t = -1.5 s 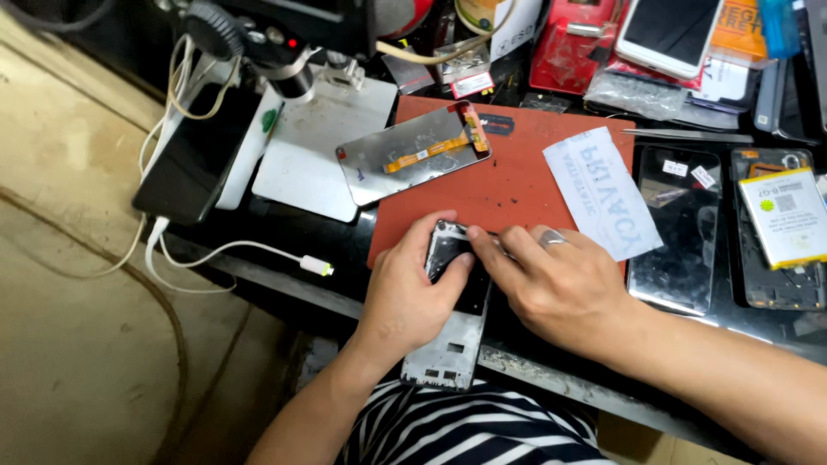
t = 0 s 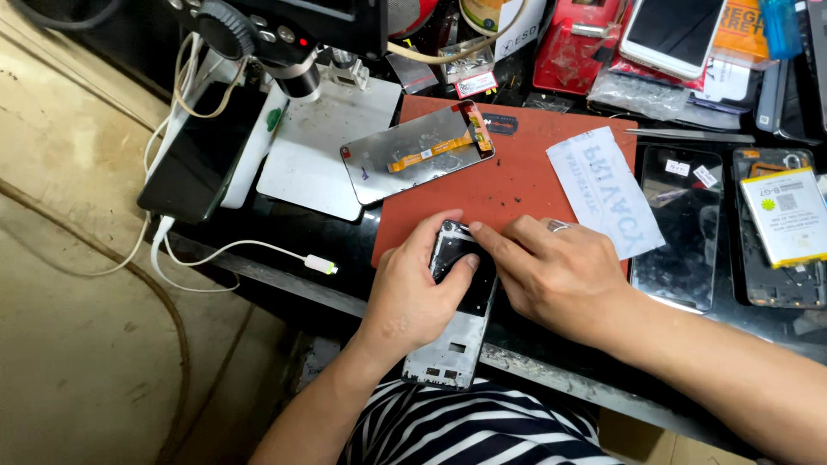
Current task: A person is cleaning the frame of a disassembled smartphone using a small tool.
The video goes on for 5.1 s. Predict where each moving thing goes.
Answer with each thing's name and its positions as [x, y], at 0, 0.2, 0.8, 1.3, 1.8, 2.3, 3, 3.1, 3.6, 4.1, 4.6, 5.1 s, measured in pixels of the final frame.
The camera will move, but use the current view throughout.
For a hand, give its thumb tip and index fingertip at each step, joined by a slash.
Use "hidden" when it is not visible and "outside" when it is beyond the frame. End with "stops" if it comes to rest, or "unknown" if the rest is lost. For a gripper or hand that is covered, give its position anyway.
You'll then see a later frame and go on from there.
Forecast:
disassembled smartphone frame: [451, 306] [456, 304] [440, 340] [473, 381] [525, 395] [589, 382] [601, 373] [609, 376] [601, 372] [594, 377] [531, 327] [467, 334]
left hand: [472, 262]/[458, 213] [469, 264]/[455, 213] [450, 288]/[425, 217] [493, 322]/[468, 259] [555, 342]/[532, 288] [625, 336]/[602, 301] [634, 336]/[608, 304] [640, 341]/[612, 309] [636, 334]/[614, 299] [633, 333]/[604, 289] [554, 286]/[538, 269] [502, 286]/[470, 300]
right hand: [502, 245]/[479, 235] [520, 247]/[513, 236] [636, 251]/[619, 248] [676, 287]/[655, 251] [665, 322]/[670, 306] [717, 343]/[705, 323] [667, 349]/[660, 315] [666, 346]/[647, 308] [662, 350]/[653, 319] [663, 355]/[664, 322] [739, 323]/[739, 274] [658, 299]/[656, 266]

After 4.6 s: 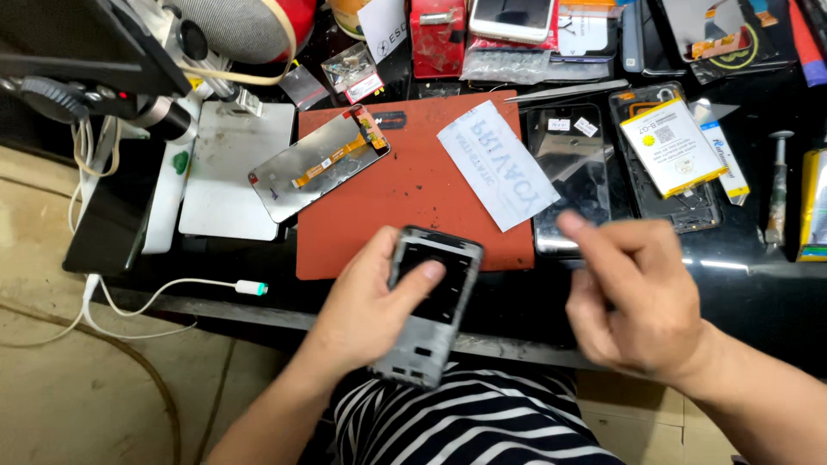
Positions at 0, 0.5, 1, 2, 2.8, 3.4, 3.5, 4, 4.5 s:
disassembled smartphone frame: [425, 307] [376, 327] [362, 340] [364, 335] [363, 333] [365, 331] stops
small metal tweezers: hidden [507, 240] [426, 228] hidden hidden hidden hidden hidden [410, 211]
left hand: [435, 265]/[427, 253] [401, 275]/[375, 295] [375, 282]/[365, 301] [382, 273]/[365, 298] [378, 276]/[378, 284] [379, 279]/[376, 289] [379, 278]/[374, 290] [376, 278]/[375, 286] [372, 276]/[373, 281]
right hand: [596, 263]/[573, 220] [529, 257]/[510, 228] [445, 247]/[428, 222] [427, 275]/[390, 255] [410, 286]/[380, 260] [416, 267]/[394, 257] [414, 266]/[390, 259] [396, 268]/[382, 264] [419, 222]/[398, 203]

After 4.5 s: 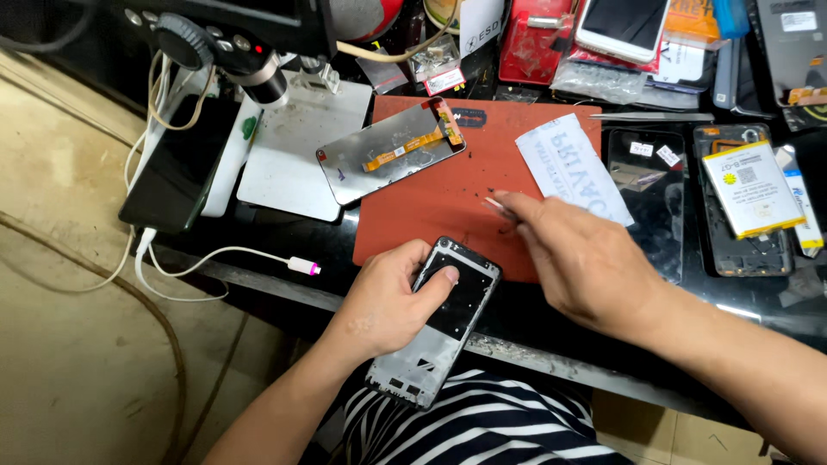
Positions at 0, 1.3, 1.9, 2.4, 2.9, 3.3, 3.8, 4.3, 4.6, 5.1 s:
disassembled smartphone frame: [433, 323] [436, 329] [429, 324] [437, 333] [435, 340] [461, 273] [475, 223] [517, 178] [437, 268] [423, 271]
left hand: [442, 271]/[439, 277] [478, 287]/[450, 297] [467, 272]/[443, 288] [477, 267]/[452, 296] [416, 204]/[484, 264] [403, 297]/[452, 286] [325, 351]/[339, 364] [440, 367]/[458, 316] [456, 318]/[468, 251] [465, 278]/[424, 206]
right hand: [515, 224]/[495, 202] [542, 303]/[501, 242] [521, 315]/[508, 230] [520, 332]/[484, 238] [511, 368]/[499, 241] [522, 322]/[522, 196] [520, 278]/[528, 168] [558, 258]/[587, 135] [496, 326]/[518, 200] [511, 303]/[531, 196]

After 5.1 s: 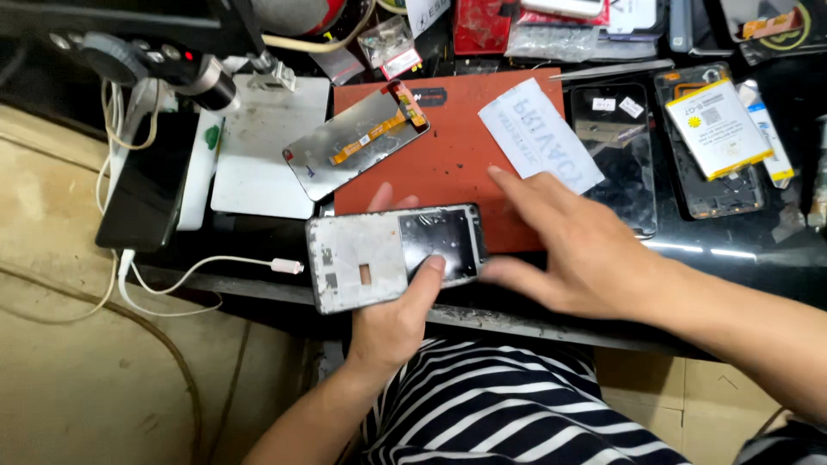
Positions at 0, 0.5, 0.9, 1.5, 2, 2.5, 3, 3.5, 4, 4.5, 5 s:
disassembled smartphone frame: [394, 257] [403, 234] [399, 224] [388, 206] [386, 199] [385, 203] [385, 200] [384, 199] [386, 208] [386, 210] [384, 201]
small metal tweezers: hidden [498, 206] [492, 212] [487, 204] [482, 201] [472, 201] [474, 203] [476, 205] stops
left hand: [436, 258]/[387, 193] [429, 235]/[402, 182] [423, 229]/[412, 184] [418, 216]/[411, 172] [413, 208]/[412, 166] [420, 208]/[405, 157] [416, 213]/[401, 159] [416, 214]/[401, 159] [418, 216]/[408, 169] [430, 211]/[401, 170] [415, 207]/[407, 163]
right hand: [487, 276]/[492, 168] [527, 232]/[505, 206] [520, 244]/[494, 215] [511, 232]/[482, 205] [501, 219]/[485, 198] [500, 216]/[478, 209] [502, 214]/[474, 204] [497, 213]/[474, 201] [507, 227]/[483, 212] [507, 227]/[483, 209] [503, 222]/[477, 208]

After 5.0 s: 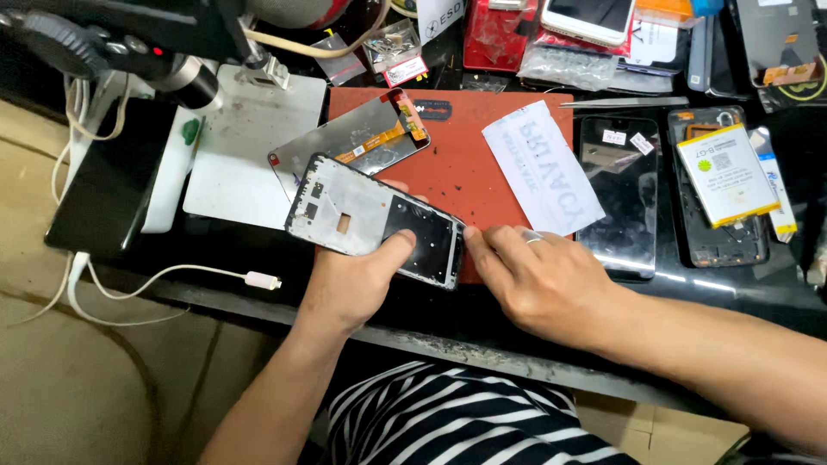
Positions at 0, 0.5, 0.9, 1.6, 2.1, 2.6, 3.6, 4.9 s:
disassembled smartphone frame: [377, 222] [374, 224] [376, 228] [379, 226] [382, 231] [381, 230] [404, 217] [381, 218]
small metal tweezers: [481, 237] [486, 240] [490, 243] [501, 241] [476, 231] [473, 227] [502, 234] [479, 227]
left hand: [411, 232]/[406, 182] [412, 237]/[406, 184] [410, 241]/[404, 188] [410, 239]/[407, 183] [418, 241]/[411, 185] [413, 237]/[404, 185] [433, 235]/[440, 193] [409, 231]/[416, 186]

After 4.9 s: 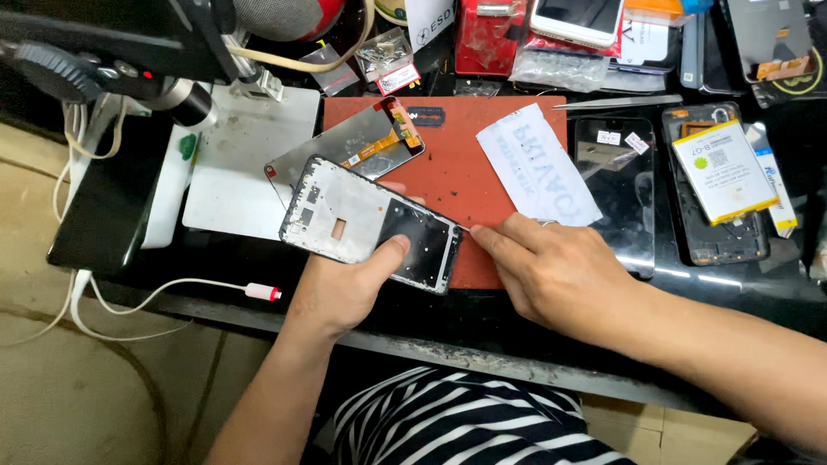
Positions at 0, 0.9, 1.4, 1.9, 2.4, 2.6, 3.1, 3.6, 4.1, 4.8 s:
small metal tweezers: [470, 231] [473, 234] [470, 233] [477, 235] [470, 228] [485, 240] [476, 235] [456, 228] [449, 222] [439, 215]
right hand: [496, 257]/[477, 228] [499, 260]/[481, 238] [499, 259]/[480, 234] [484, 245]/[452, 223] [488, 244]/[456, 220] [488, 248]/[456, 229] [477, 245]/[445, 223] [494, 247]/[461, 230] [469, 235]/[444, 221] [473, 232]/[450, 223]

